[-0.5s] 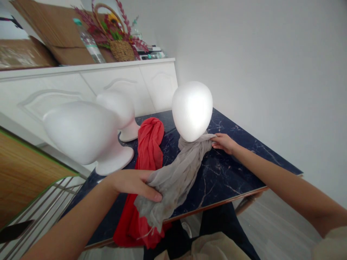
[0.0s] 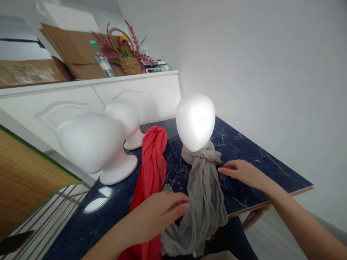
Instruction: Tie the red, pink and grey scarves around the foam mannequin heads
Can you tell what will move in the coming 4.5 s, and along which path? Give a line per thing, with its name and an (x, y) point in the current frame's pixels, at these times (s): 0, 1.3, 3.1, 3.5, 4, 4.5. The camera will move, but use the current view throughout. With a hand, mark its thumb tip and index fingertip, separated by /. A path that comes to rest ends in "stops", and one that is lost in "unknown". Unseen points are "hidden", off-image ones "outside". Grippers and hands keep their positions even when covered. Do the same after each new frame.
white foam mannequin head: (195, 124) (196, 125) (212, 98) (213, 100) (213, 100) (216, 97)
grey scarf: (202, 194) (213, 202) (233, 141) (235, 143) (244, 129) (216, 121)
left hand: (188, 194)/(190, 199) (214, 146)/(216, 159) unknown
right hand: (217, 167)/(222, 171) (216, 191)/(208, 187) (212, 115)/(214, 106) (215, 126)/(222, 116) (250, 127)/(246, 126) (243, 135)/(239, 132)

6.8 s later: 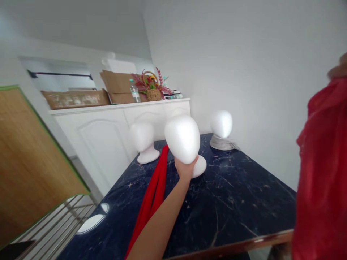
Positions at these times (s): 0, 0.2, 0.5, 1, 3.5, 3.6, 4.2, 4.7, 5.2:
white foam mannequin head: (183, 142) (195, 147) (199, 149) stops
sheer pink scarf: hidden hidden hidden (262, 203) (176, 150) (176, 156) (226, 182) (218, 197) (198, 186)
left hand: (197, 157)/(180, 151) (207, 163)/(191, 154) (210, 168)/(191, 158) (261, 208)/(220, 151) (168, 148)/(169, 146) (166, 155)/(168, 152) (180, 177)/(184, 173) (176, 170)/(178, 170) (187, 172)/(190, 169)

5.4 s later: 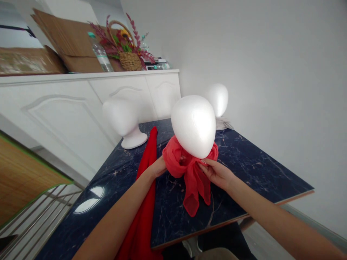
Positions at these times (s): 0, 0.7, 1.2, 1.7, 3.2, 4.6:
right hand: (201, 161)/(201, 154) (199, 163)/(199, 158) (191, 166)/(194, 164) (185, 176)/(190, 167) (208, 167)/(205, 165) (199, 168)/(202, 161)

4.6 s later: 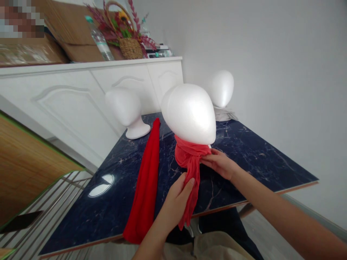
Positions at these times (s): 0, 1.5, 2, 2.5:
white foam mannequin head: (189, 116) (188, 116) (236, 90) (241, 97)
sheer pink scarf: (191, 160) (200, 170) (218, 148) (226, 144)
left hand: (195, 177)/(198, 172) (191, 159)/(177, 143) (225, 127)/(219, 111) (232, 127)/(223, 113)
right hand: (199, 157)/(203, 151) (202, 150)/(200, 133) (228, 123)/(228, 110) (233, 121)/(235, 113)

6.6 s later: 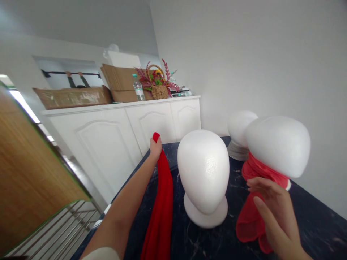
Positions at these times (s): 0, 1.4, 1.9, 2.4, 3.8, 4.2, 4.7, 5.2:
long red scarf: (163, 199) (234, 123) (231, 150) (234, 188) (245, 214) (241, 242) outside (218, 253)
left hand: (160, 136)/(160, 137) (77, 122)/(74, 121) (134, 157)/(137, 157) (135, 205)/(139, 194) unknown
right hand: (257, 198)/(257, 180) outside/(334, 131) (233, 151)/(229, 147) (258, 188)/(247, 184) outside outside/(238, 251) (222, 245)/(238, 248) (207, 232)/(211, 236)

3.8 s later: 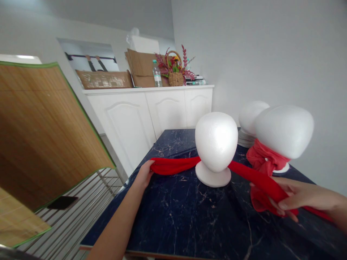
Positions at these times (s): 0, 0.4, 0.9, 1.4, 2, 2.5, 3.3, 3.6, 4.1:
long red scarf: (244, 172) (238, 187) (232, 203) (220, 197) (215, 189) (215, 185) (210, 183) (209, 186) (217, 208)
right hand: (278, 207)/(266, 200) (241, 196)/(235, 194) (224, 194)/(234, 198) (213, 186)/(216, 188) (209, 189)/(214, 192) (234, 186)/(229, 183) (235, 181)/(233, 181) (235, 180)/(234, 181) (234, 185)/(236, 184)

